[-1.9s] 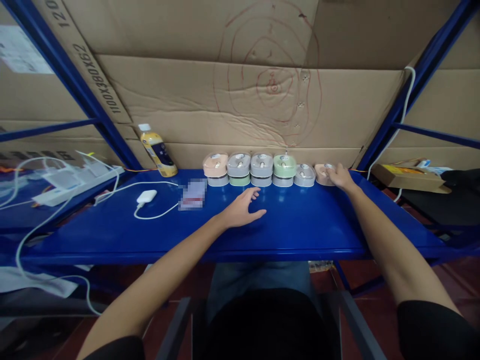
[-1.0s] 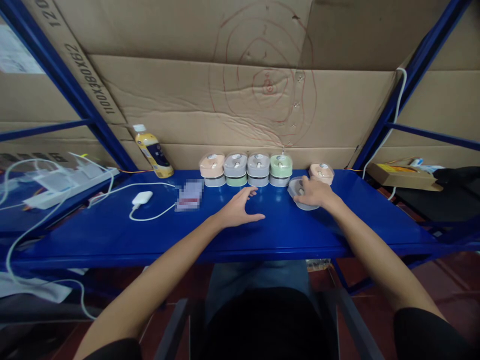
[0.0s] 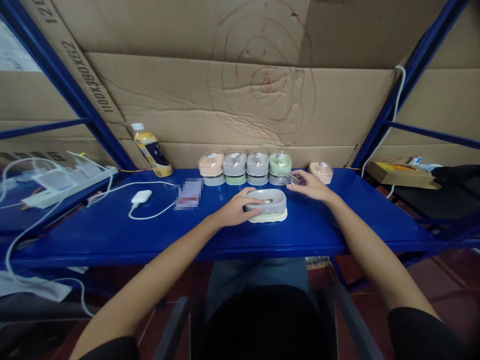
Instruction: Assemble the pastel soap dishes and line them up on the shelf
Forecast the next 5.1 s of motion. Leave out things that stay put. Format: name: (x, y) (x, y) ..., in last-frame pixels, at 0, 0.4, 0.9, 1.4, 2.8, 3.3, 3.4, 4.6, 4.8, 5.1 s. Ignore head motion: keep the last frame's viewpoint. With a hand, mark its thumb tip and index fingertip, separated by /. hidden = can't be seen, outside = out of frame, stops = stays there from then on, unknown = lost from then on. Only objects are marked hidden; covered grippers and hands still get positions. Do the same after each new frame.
gray soap dish: (266, 204) (246, 189) (267, 207) (265, 207) (300, 174) hidden hidden (300, 171) stops
green soap dish: (280, 164) (280, 164) (280, 164) (280, 164) (280, 164) (279, 164) (283, 167) (265, 203) (264, 201) (246, 188)
left hand: (261, 211)/(265, 205) (247, 196)/(244, 195) (263, 223)/(267, 205) (264, 225)/(260, 184) (255, 205)/(254, 191) (255, 203)/(253, 189) (258, 205)/(253, 185) (261, 217)/(265, 204) (259, 208)/(262, 202) (245, 195)/(242, 194)
right hand: (287, 186)/(289, 177) (290, 198)/(290, 184) (287, 191)/(290, 174) (262, 222)/(254, 194) (292, 184)/(296, 159) (281, 177)/(279, 157) (284, 178)/(283, 156) (283, 181)/(282, 173) (283, 181)/(283, 174) (282, 183)/(284, 177)

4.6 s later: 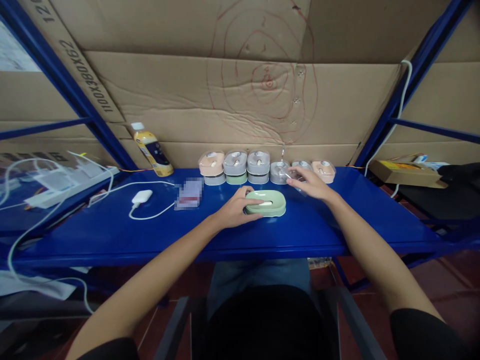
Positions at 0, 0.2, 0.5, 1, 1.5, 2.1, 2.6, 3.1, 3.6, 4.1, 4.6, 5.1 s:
green soap dish: (265, 203) (264, 200) (246, 187) (267, 202) (267, 203) (264, 204) (273, 203) (323, 162) stops
gray soap dish: (258, 163) (258, 163) (258, 163) (258, 163) (258, 163) (258, 163) (258, 163) (258, 163) (258, 163) (258, 164) (266, 206) (263, 203)
left hand: (262, 217)/(265, 204) (259, 208)/(262, 201) (246, 194)/(242, 193) (263, 214)/(263, 205) (264, 220)/(257, 187) (262, 222)/(259, 189) (260, 214)/(255, 183) (259, 206)/(255, 187) (259, 207)/(256, 190) (259, 206)/(256, 190) (255, 220)/(259, 186) (265, 227)/(258, 185)
right hand: (284, 180)/(283, 172) (284, 180)/(283, 173) (283, 183)/(285, 176) (282, 183)/(284, 174) (265, 212)/(259, 186) (263, 219)/(257, 190) (279, 220)/(270, 187) (313, 162)/(331, 157) (278, 168)/(284, 149) (263, 177)/(256, 160) (281, 214)/(269, 194) (261, 222)/(256, 187)

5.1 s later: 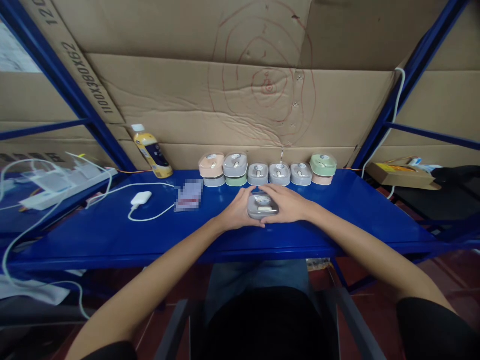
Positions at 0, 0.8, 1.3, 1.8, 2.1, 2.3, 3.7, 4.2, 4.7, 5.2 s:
gray soap dish: (263, 205) (256, 189) (265, 202) (263, 205) (264, 204) (265, 202) (303, 165) stops
gray soap dish: (280, 174) (280, 174) (280, 174) (280, 174) (280, 174) (280, 174) (279, 180) (261, 207) (265, 205) (250, 188)
left hand: (265, 229)/(258, 187) (252, 198)/(253, 194) (261, 213)/(262, 197) (264, 222)/(255, 181) (262, 220)/(258, 187) (260, 216)/(254, 182) (254, 202)/(249, 184) (260, 226)/(259, 185) (261, 214)/(263, 206) (247, 192)/(246, 193)
right hand: (261, 224)/(256, 189) (283, 192)/(284, 181) (282, 188)/(283, 175) (258, 218)/(252, 192) (266, 222)/(256, 190) (271, 219)/(261, 190) (268, 190)/(273, 181) (262, 224)/(252, 193) (286, 185)/(288, 170) (283, 188)/(285, 177)

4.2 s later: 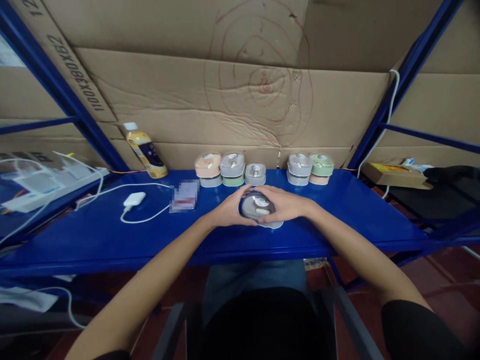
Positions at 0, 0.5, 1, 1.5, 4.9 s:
gray soap dish: (259, 207) (262, 205) (247, 187) (263, 206) (277, 174)
gray soap dish: (255, 174) (255, 174) (255, 174) (255, 174) (263, 202)
left hand: (257, 226)/(256, 185) (259, 214)/(260, 206) (244, 192)/(243, 193) (261, 218)/(256, 188) (254, 208)/(247, 173)
right hand: (259, 225)/(249, 193) (283, 184)/(286, 170) (280, 187)/(282, 177) (271, 201)/(268, 179) (254, 214)/(254, 189)

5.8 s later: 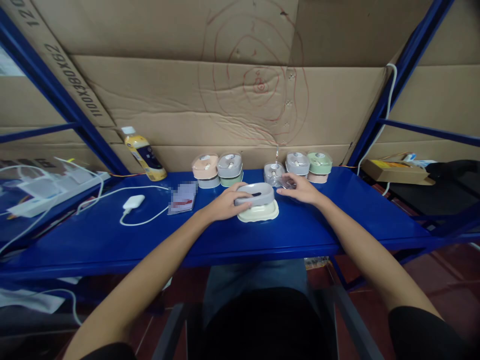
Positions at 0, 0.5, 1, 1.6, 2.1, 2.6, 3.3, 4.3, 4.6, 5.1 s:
gray soap dish: (254, 195) (248, 193) (263, 208) (262, 208) (261, 209) (263, 198) (254, 177) stops
gray soap dish: (230, 165) (230, 165) (230, 165) (230, 165) (230, 165) (230, 165) (231, 165) (261, 207) (262, 208) (240, 188)
left hand: (254, 206)/(255, 201) (245, 203)/(246, 197) (258, 223)/(258, 187) (261, 227)/(255, 182) (258, 226)/(259, 183) (243, 200)/(243, 185) (238, 183)/(238, 161) (258, 228)/(260, 192) (257, 221)/(260, 192) (236, 195)/(239, 192)
right hand: (277, 191)/(279, 178) (278, 193)/(280, 181) (269, 204)/(266, 182) (260, 225)/(247, 196) (256, 223)/(245, 196) (268, 216)/(261, 188) (249, 187)/(254, 172) (261, 224)/(252, 192) (273, 196)/(271, 176) (279, 187)/(283, 174)

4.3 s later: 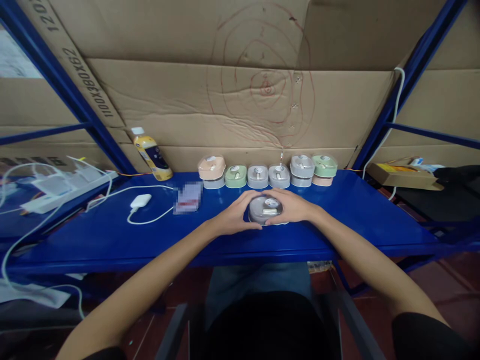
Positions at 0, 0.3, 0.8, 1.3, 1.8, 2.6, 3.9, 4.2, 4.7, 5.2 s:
gray soap dish: (265, 209) (266, 210) (245, 190) (265, 210) (261, 210) (258, 208) hidden (280, 166) stops
green soap dish: (235, 176) (235, 176) (235, 176) (235, 176) (235, 176) (235, 176) (243, 197) (264, 209) (267, 209) (254, 195)
left hand: (262, 230)/(264, 194) (261, 223)/(264, 194) (240, 197)/(243, 194) (260, 224)/(263, 203) (260, 225)/(253, 188) (249, 221)/(250, 190) (250, 208)/(245, 190) (264, 229)/(261, 189) (259, 218)/(265, 209) (248, 204)/(249, 199)
right hand: (265, 226)/(257, 193) (278, 198)/(275, 178) (283, 190)/(287, 176) (277, 197)/(277, 175) (260, 226)/(254, 195) (267, 226)/(256, 194) unknown

